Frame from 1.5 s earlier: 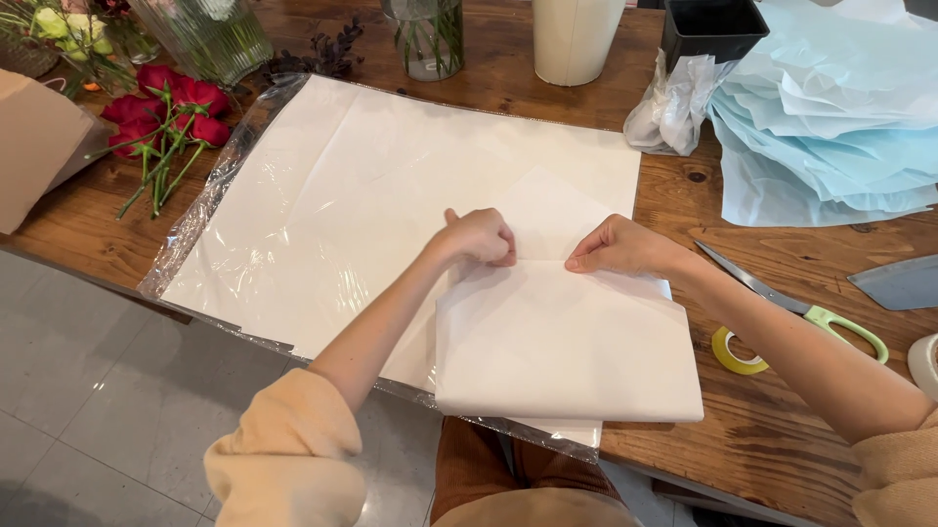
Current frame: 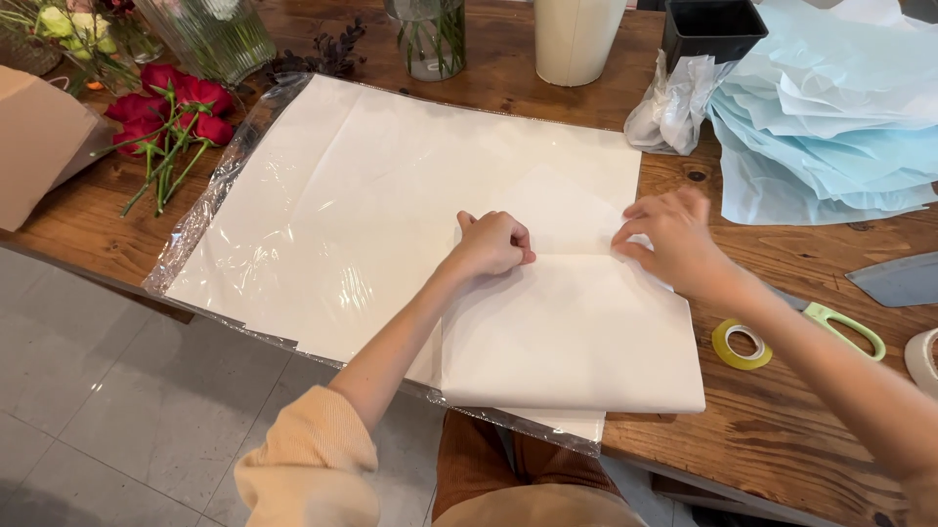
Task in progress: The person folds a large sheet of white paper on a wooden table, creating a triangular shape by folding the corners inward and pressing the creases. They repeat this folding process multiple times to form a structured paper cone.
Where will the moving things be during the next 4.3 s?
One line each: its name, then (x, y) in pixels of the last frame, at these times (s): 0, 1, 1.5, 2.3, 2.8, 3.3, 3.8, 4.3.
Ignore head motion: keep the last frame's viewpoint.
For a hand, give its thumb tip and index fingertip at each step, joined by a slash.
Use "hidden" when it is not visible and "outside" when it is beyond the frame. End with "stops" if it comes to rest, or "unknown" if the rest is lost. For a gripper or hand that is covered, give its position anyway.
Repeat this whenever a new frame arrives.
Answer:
white paper folded into an envelope around floral foam: (569, 307) (569, 317) (565, 313) (572, 299) (574, 231) (571, 209) (570, 214) (548, 190)
left hand: (525, 258)/(525, 263) (559, 365)/(560, 314) (507, 318)/(520, 285) (503, 312)/(473, 294) (482, 295)/(469, 299) (429, 278)/(449, 297) (431, 276)/(453, 294) (414, 262)/(439, 279)
right hand: (618, 251)/(620, 246) (571, 364)/(565, 315) (592, 350)/(592, 304) (640, 300)/(644, 324) (654, 284)/(669, 292) (690, 264)/(665, 284) (708, 267)/(665, 291) (691, 235)/(658, 261)

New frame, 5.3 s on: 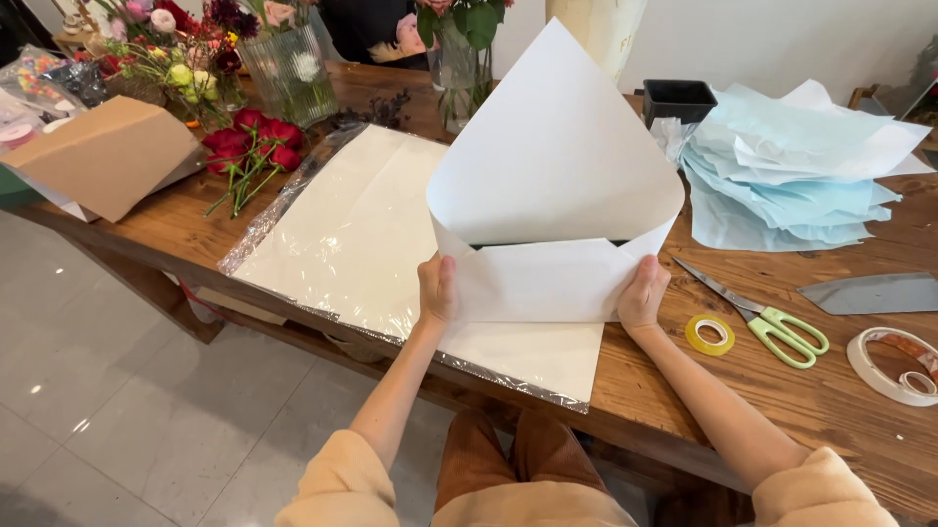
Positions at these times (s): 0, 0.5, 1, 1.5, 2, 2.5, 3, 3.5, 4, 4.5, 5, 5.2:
white paper folded into an envelope around floral foam: (551, 205) (591, 219) (645, 226) (646, 225) (649, 229) (648, 227) (648, 230) (647, 242) (646, 247) (650, 235) (608, 222) (595, 227)
left hand: (447, 252)/(458, 275) (481, 255)/(496, 280) (530, 255)/(550, 277) (519, 266)/(539, 273) (510, 274)/(535, 260) (502, 278)/(527, 245) (457, 265)/(502, 233) (500, 260)/(524, 243) (542, 329)/(534, 269) (551, 338)/(533, 295) (527, 326)/(510, 281) (528, 315)/(506, 270)
right hand: (658, 257)/(634, 282) (702, 280)/(673, 302) (767, 285)/(719, 300) (779, 309)/(732, 272) (786, 318)/(740, 270) (787, 316)/(741, 265) (804, 322)/(765, 261) (764, 314)/(773, 264) (682, 366)/(721, 289) (671, 360)/(699, 328) (639, 338)/(669, 300) (635, 332)/(665, 286)

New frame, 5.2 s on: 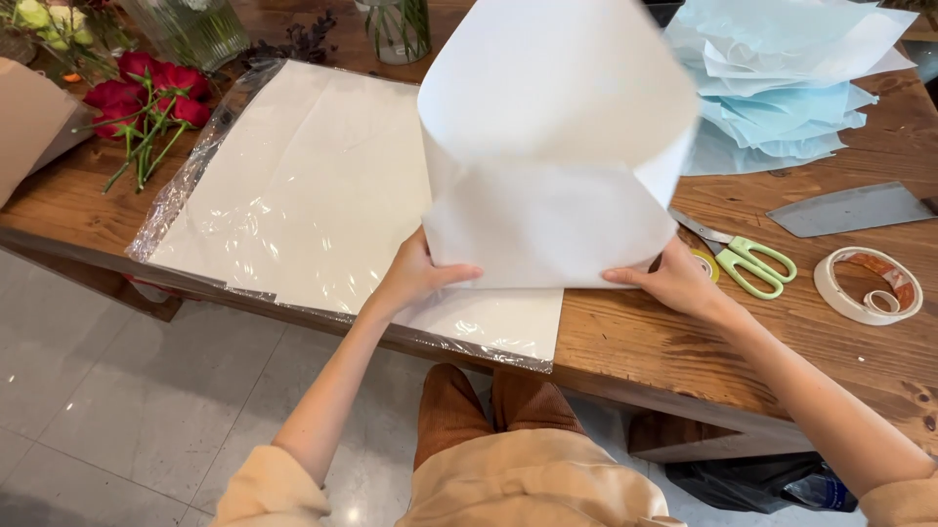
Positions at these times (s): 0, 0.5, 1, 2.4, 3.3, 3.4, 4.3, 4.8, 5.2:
white paper folded into an envelope around floral foam: (553, 164) (507, 215) (507, 222) (513, 236) (507, 204) stops
left hand: (482, 275)/(456, 224) (443, 260)/(413, 242) (430, 304)/(429, 278) (435, 272)/(444, 273) (444, 261)/(447, 257) (443, 256)/(446, 245) (438, 190)/(436, 192) stops
right hand: (601, 279)/(631, 224) (581, 262)/(610, 220) (600, 292)/(607, 259) (603, 268)/(616, 284) (594, 282)/(599, 269) (591, 282)/(592, 268) (590, 188)/(585, 199) (582, 190)/(593, 200) (493, 247)/(478, 216)

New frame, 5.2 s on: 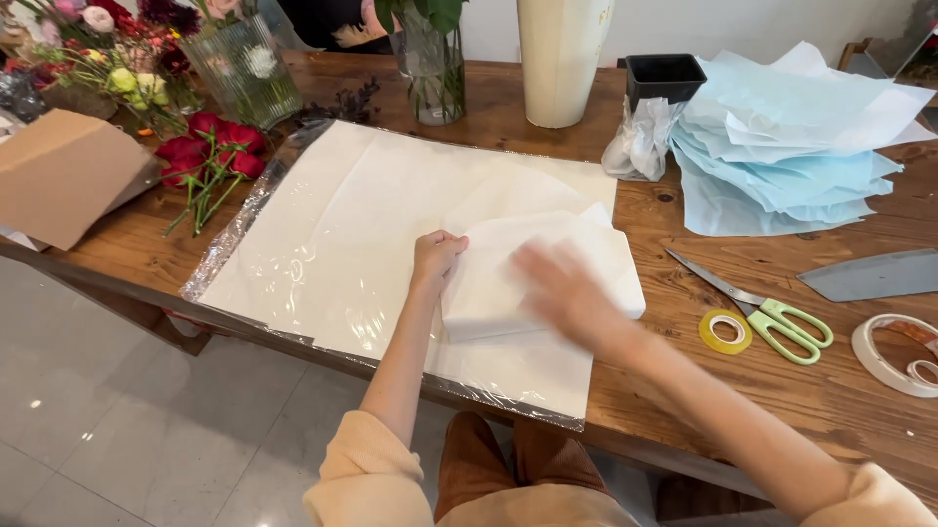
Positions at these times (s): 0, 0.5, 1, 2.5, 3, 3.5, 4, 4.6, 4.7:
white paper folded into an envelope around floral foam: (536, 261) (534, 257) (532, 254) (534, 216) (541, 222) stops
left hand: (465, 243)/(462, 247) (464, 234)/(451, 235) (519, 263)/(507, 239) (494, 234)/(459, 216) (480, 228)/(451, 231) (476, 223)/(451, 229) (456, 244)/(452, 246) stops
right hand: (527, 301)/(513, 271) (540, 274)/(529, 250) (547, 267)/(539, 244) (550, 235)/(600, 216) (573, 233)/(632, 230) (606, 249)/(617, 276) (624, 252)/(634, 200) (579, 231)/(643, 239) (579, 229)/(643, 238)

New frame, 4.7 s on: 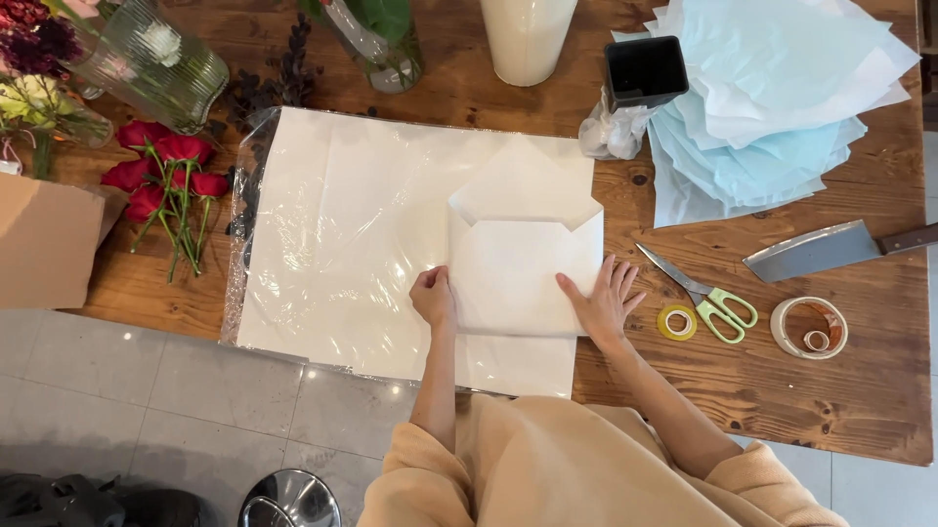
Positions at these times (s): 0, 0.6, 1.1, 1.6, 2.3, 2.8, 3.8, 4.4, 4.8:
left hand: (447, 270)/(445, 269) (449, 266)/(447, 271) (449, 268)/(444, 272) (446, 271)/(434, 271) (456, 313)/(441, 306) stops
right hand: (557, 275)/(611, 259) (566, 281)/(603, 274) (588, 281)/(600, 291) (592, 284)/(603, 293) (532, 281)/(550, 245) stops

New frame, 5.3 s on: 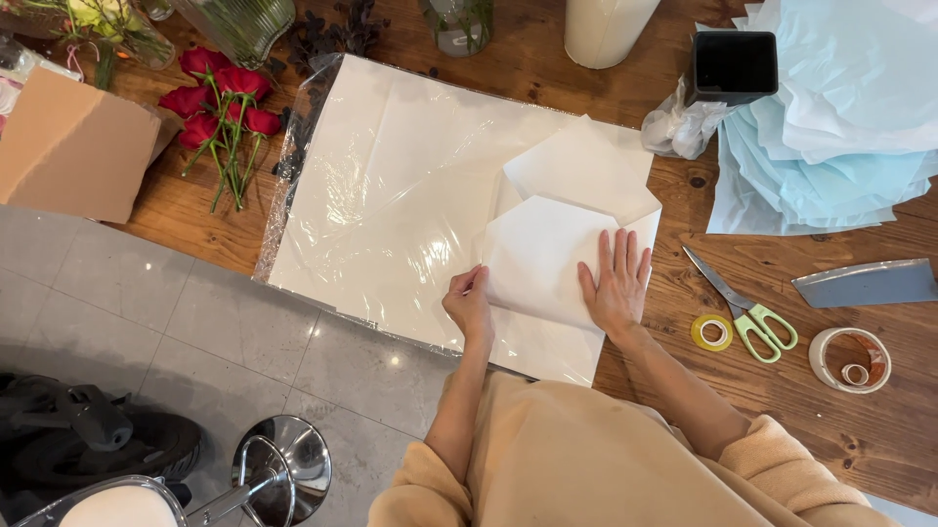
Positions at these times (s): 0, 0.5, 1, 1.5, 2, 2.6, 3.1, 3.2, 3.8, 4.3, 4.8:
left hand: (487, 270)/(480, 267) (487, 270)/(482, 266) (490, 260)/(485, 258) (493, 249)/(490, 249) (492, 245)/(488, 244) (490, 240)/(492, 239) (492, 231)/(495, 233) (492, 229)/(497, 228) (507, 231)/(503, 231) (516, 238)/(511, 242) (516, 239)/(515, 242)
right hand: (578, 265)/(603, 232) (579, 265)/(603, 233) (581, 264)/(603, 232) (581, 264)/(603, 233) (581, 264)/(603, 234) (580, 265)/(603, 234) (580, 264)/(602, 233) (580, 264)/(603, 233) (581, 262)/(606, 232) (584, 259)/(612, 230) (601, 255)/(659, 240)

